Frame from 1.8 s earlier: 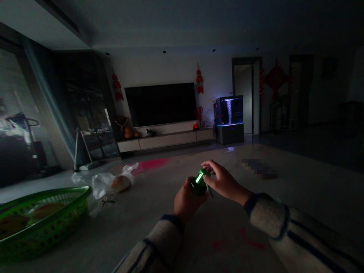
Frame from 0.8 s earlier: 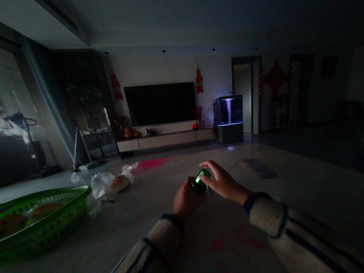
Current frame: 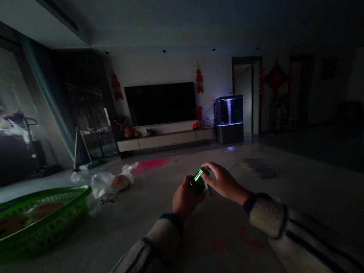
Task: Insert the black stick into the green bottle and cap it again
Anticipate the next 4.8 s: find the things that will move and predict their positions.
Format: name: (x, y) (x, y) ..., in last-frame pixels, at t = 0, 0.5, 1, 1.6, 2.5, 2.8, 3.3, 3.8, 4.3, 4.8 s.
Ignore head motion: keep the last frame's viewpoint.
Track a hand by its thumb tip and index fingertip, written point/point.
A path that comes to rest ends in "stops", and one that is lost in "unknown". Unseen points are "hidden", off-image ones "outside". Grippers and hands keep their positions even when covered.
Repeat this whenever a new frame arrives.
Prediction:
right hand: (202, 174)/(201, 170) (206, 178)/(197, 169) (205, 177)/(198, 166) (203, 178)/(201, 164) (202, 176)/(202, 165) (204, 178)/(201, 166) (203, 175)/(205, 162) (203, 176)/(203, 165) (202, 175)/(201, 166) (202, 174)/(201, 168)

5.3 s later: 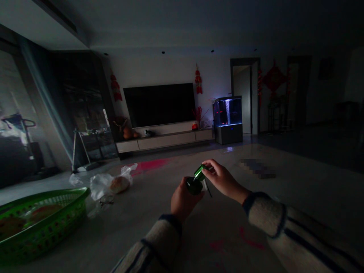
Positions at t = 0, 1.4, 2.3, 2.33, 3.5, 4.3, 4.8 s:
green glass bottle: (194, 187) (193, 186) (187, 185) (186, 184) (189, 185) stops
shiny green cap: (200, 173) (210, 173) (209, 175) (209, 175) (208, 174) (202, 174) (202, 175)
left hand: (202, 194)/(193, 182) (202, 192)/(193, 181) (197, 182)/(186, 177) (196, 181)/(185, 176) (197, 185)/(180, 171) (192, 178)/(193, 176) (194, 178)/(194, 176)
right hand: (203, 171)/(202, 165) (210, 169)/(207, 168) (209, 171)/(207, 170) (209, 171)/(207, 169) (209, 171)/(206, 169) (206, 175)/(205, 171) (205, 182)/(203, 173)

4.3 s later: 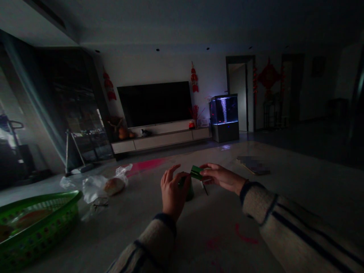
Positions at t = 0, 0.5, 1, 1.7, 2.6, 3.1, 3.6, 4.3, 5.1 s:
shiny green cap: (197, 173) (197, 174) (195, 175) (210, 170) (220, 178) stops
short white stick: (202, 184) (202, 184) (202, 184) (202, 184) (202, 184) (202, 184) (198, 178) (199, 172) (200, 161)
left hand: (187, 177)/(189, 176) (189, 177)/(189, 176) (194, 179)/(191, 172) (186, 177)/(186, 169) (187, 182)/(179, 172) (187, 183)/(180, 172) (188, 184)/(180, 172) (187, 200)/(186, 181) (194, 199)/(189, 183)
right hand: (201, 174)/(201, 170) (200, 181)/(198, 172) (198, 185)/(197, 172) (207, 175)/(207, 169) (215, 179)/(217, 168) (204, 184)/(201, 185) (202, 191)/(203, 191) (202, 184)/(202, 185) (207, 160)/(207, 158)

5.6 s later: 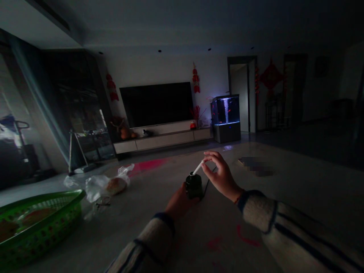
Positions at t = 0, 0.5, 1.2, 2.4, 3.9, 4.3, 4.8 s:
thin black stick: (208, 181) (208, 181) (208, 181) (208, 181) (208, 181) (208, 181) (213, 174)
short white stick: (198, 168) (198, 170) (196, 169) (193, 173) hidden hidden hidden
left hand: (196, 199)/(192, 183) (196, 200)/(192, 183) (192, 183)/(192, 174) (196, 191)/(190, 177) stops
right hand: (204, 165)/(203, 164) (204, 167)/(203, 166) (201, 168)/(199, 165) (194, 173)/(194, 174) (203, 169)/(201, 170) (207, 186)/(207, 188) (206, 187)/(206, 189)

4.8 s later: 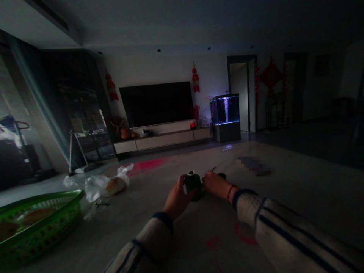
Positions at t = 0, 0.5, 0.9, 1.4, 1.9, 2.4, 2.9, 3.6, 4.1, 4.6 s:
green glass bottle: (193, 187) (193, 186) (193, 187) (192, 187) (193, 187) (193, 187) (194, 187) (191, 181) (189, 174) (188, 172)
thin black stick: (211, 174) (207, 163) (202, 150) (207, 157) (195, 167) (196, 166) (195, 167) (183, 165) (175, 164) (178, 160)
left hand: (195, 191)/(189, 177) (194, 191)/(188, 177) (194, 191)/(188, 177) (194, 191)/(188, 177) (195, 190)/(188, 177) (195, 191)/(189, 176) (191, 206)/(186, 181) (187, 209)/(181, 187) (187, 210)/(183, 194) (187, 208)/(183, 195)
right hand: (205, 186)/(205, 189) (203, 176)/(201, 177) (217, 149)/(216, 149) (223, 146)/(224, 146) (203, 163)/(202, 162) (200, 170)/(198, 164) (194, 196)/(194, 177) (189, 192)/(190, 178) (187, 185)/(186, 176) (187, 180)/(186, 175)

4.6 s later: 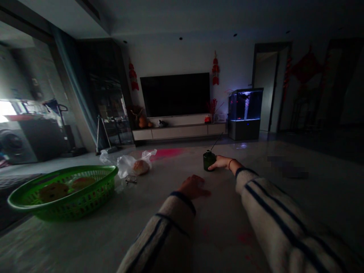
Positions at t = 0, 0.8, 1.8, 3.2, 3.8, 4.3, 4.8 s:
thin black stick: (214, 146) (212, 146) (212, 143) (210, 141) stops
left hand: (210, 195)/(205, 183) (210, 193)/(205, 183) (209, 192)/(204, 181) (205, 187)/(205, 181) stops
right hand: (209, 170)/(207, 164) (203, 160)/(210, 155) (204, 161)/(210, 155) (202, 156)/(211, 149) (204, 153)/(208, 150) (205, 150)/(208, 149) (202, 154)/(211, 150)

